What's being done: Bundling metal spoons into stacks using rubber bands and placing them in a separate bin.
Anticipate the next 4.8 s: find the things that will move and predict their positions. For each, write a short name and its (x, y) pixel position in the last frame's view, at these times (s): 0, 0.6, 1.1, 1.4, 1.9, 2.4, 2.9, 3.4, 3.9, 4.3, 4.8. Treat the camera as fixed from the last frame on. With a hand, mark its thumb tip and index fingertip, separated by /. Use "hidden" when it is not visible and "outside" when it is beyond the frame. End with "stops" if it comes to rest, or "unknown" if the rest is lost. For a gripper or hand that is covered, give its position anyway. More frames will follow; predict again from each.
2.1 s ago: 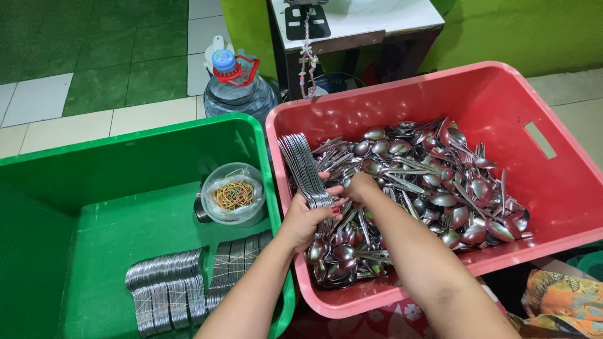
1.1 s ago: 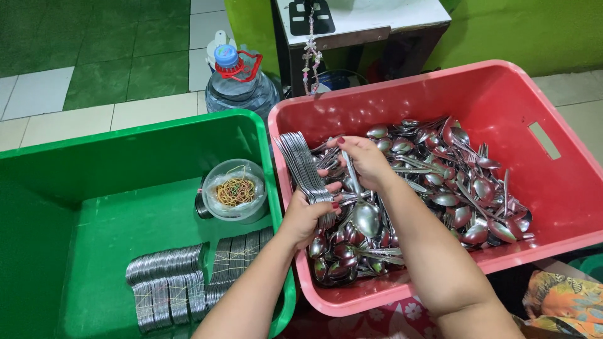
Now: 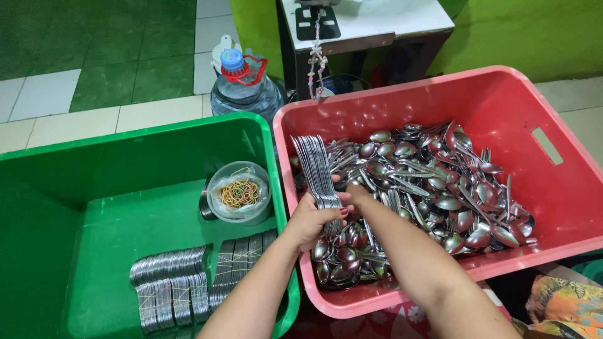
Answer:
metal spoon: hidden hidden hidden (357, 191) (331, 174) hidden hidden hidden hidden hidden hidden
right hand: (330, 191)/(338, 186) (330, 182)/(331, 184) (329, 166)/(322, 174) (345, 157)/(347, 155) (335, 164)/(330, 153) (359, 213)/(369, 207) (359, 206)/(362, 199) (357, 147)/(353, 149) (364, 124)/(357, 134) (345, 133)/(343, 140) (351, 183)/(362, 181)

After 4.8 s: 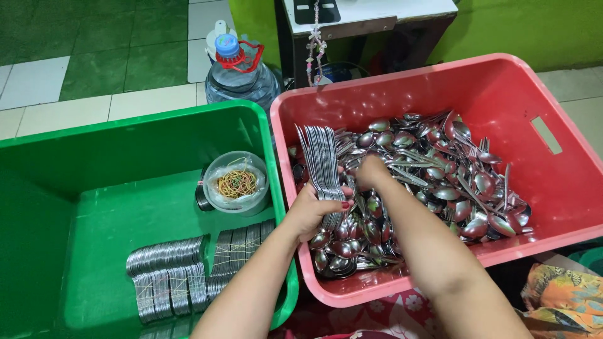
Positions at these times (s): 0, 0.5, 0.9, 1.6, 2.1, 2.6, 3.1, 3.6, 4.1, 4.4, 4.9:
stack of nested metal spoons: (323, 172) (320, 170) (317, 171) (324, 172) (319, 173) (318, 172) (318, 173) (332, 179) (337, 184) (338, 191) (339, 167)
metal spoon: hidden hidden (370, 173) (340, 170) hidden hidden hidden hidden hidden hidden hidden
metal spoon: hidden hidden hidden hidden hidden hidden (362, 186) (345, 177) hidden hidden hidden
left hand: (349, 207)/(341, 172) (347, 203)/(337, 167) (344, 203)/(335, 168) (347, 208)/(338, 180) (345, 203)/(334, 182) (346, 203)/(335, 181) (344, 202)/(333, 173) (350, 216)/(346, 188) (352, 218)/(353, 205) (355, 230)/(360, 215) (349, 224)/(344, 191)
right hand: (352, 175)/(363, 174) (349, 181)/(353, 182) (364, 121)/(357, 131) (329, 141)/(330, 125) (352, 211)/(358, 197) (343, 194)/(338, 186) (355, 120)/(355, 125) (334, 131)/(335, 142) (327, 143)/(328, 128) (325, 151)/(325, 129) (354, 110)/(329, 108)

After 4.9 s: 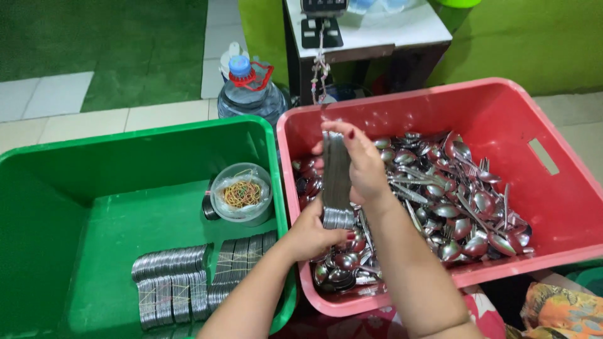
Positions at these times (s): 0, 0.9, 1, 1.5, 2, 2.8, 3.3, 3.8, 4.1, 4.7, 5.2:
stack of nested metal spoons: (336, 181) (320, 190) (319, 189) (319, 190) (316, 189) (317, 191) stops
left hand: (346, 238)/(342, 204) (342, 236)/(332, 211) (341, 236)/(332, 209) (340, 236)/(332, 211) (338, 235)/(333, 203) (335, 235)/(330, 210) stops
right hand: (350, 126)/(327, 124) (340, 157)/(341, 146) (344, 154)/(343, 147) (332, 159)/(332, 150) (334, 155)/(342, 152) (329, 166)/(334, 141) (327, 165)/(332, 153) (327, 167)/(347, 160) (330, 166)/(351, 156) (329, 164)/(338, 134) (329, 164)/(329, 146)

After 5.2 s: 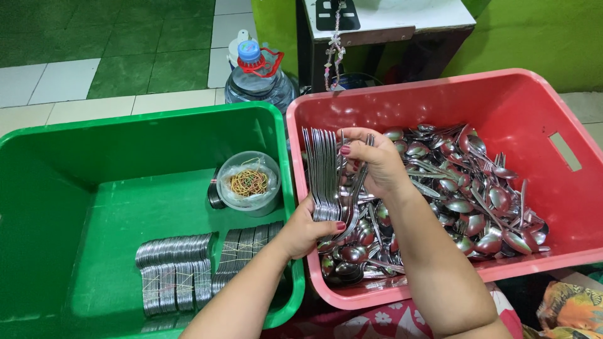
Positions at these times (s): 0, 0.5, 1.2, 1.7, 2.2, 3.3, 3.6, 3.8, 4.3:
right hand: (340, 149)/(340, 130) (336, 151)/(350, 142) (340, 148)/(361, 143) (340, 149)/(350, 122) (337, 151)/(344, 122) (341, 148)/(352, 142) (338, 151)/(356, 143) (339, 151)/(353, 139) (338, 151)/(346, 124)

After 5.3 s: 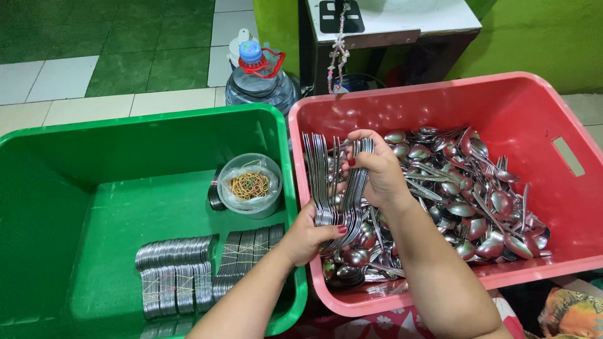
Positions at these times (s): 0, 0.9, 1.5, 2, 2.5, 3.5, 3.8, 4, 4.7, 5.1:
left hand: (349, 231)/(343, 200) (343, 224)/(340, 203) (341, 222)/(339, 204) (341, 221)/(339, 202) (341, 219)/(339, 199) (340, 221)/(339, 200) (339, 218)/(339, 201) stops
right hand: (349, 160)/(353, 133) (336, 161)/(338, 138) (332, 162)/(339, 152) (332, 160)/(349, 156) (333, 159)/(348, 150) (330, 161)/(338, 138) (332, 159)/(338, 144) (333, 158)/(338, 146) (332, 158)/(344, 149) (333, 158)/(344, 142)

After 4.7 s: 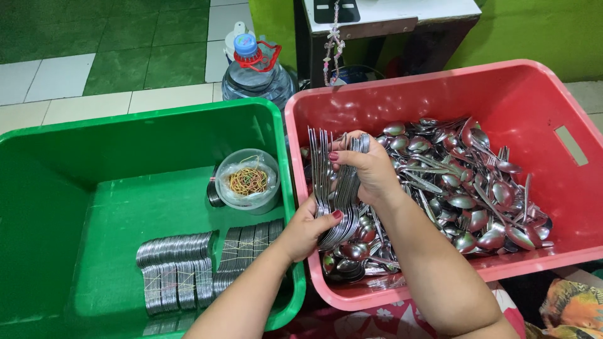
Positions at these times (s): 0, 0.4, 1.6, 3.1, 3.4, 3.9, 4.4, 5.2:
left hand: (338, 214)/(337, 197) (336, 211)/(337, 191) (337, 207)/(341, 188) (335, 207)/(337, 184) (341, 214)/(341, 190) (342, 213)/(344, 199) (340, 210)/(343, 198) (339, 211)/(344, 204)
right hand: (330, 153)/(342, 144) (331, 154)/(342, 137) (333, 153)/(342, 146) (330, 155)/(335, 131) (332, 152)/(336, 136) (330, 155)/(342, 146) (334, 157)/(345, 136) (330, 157)/(340, 126)

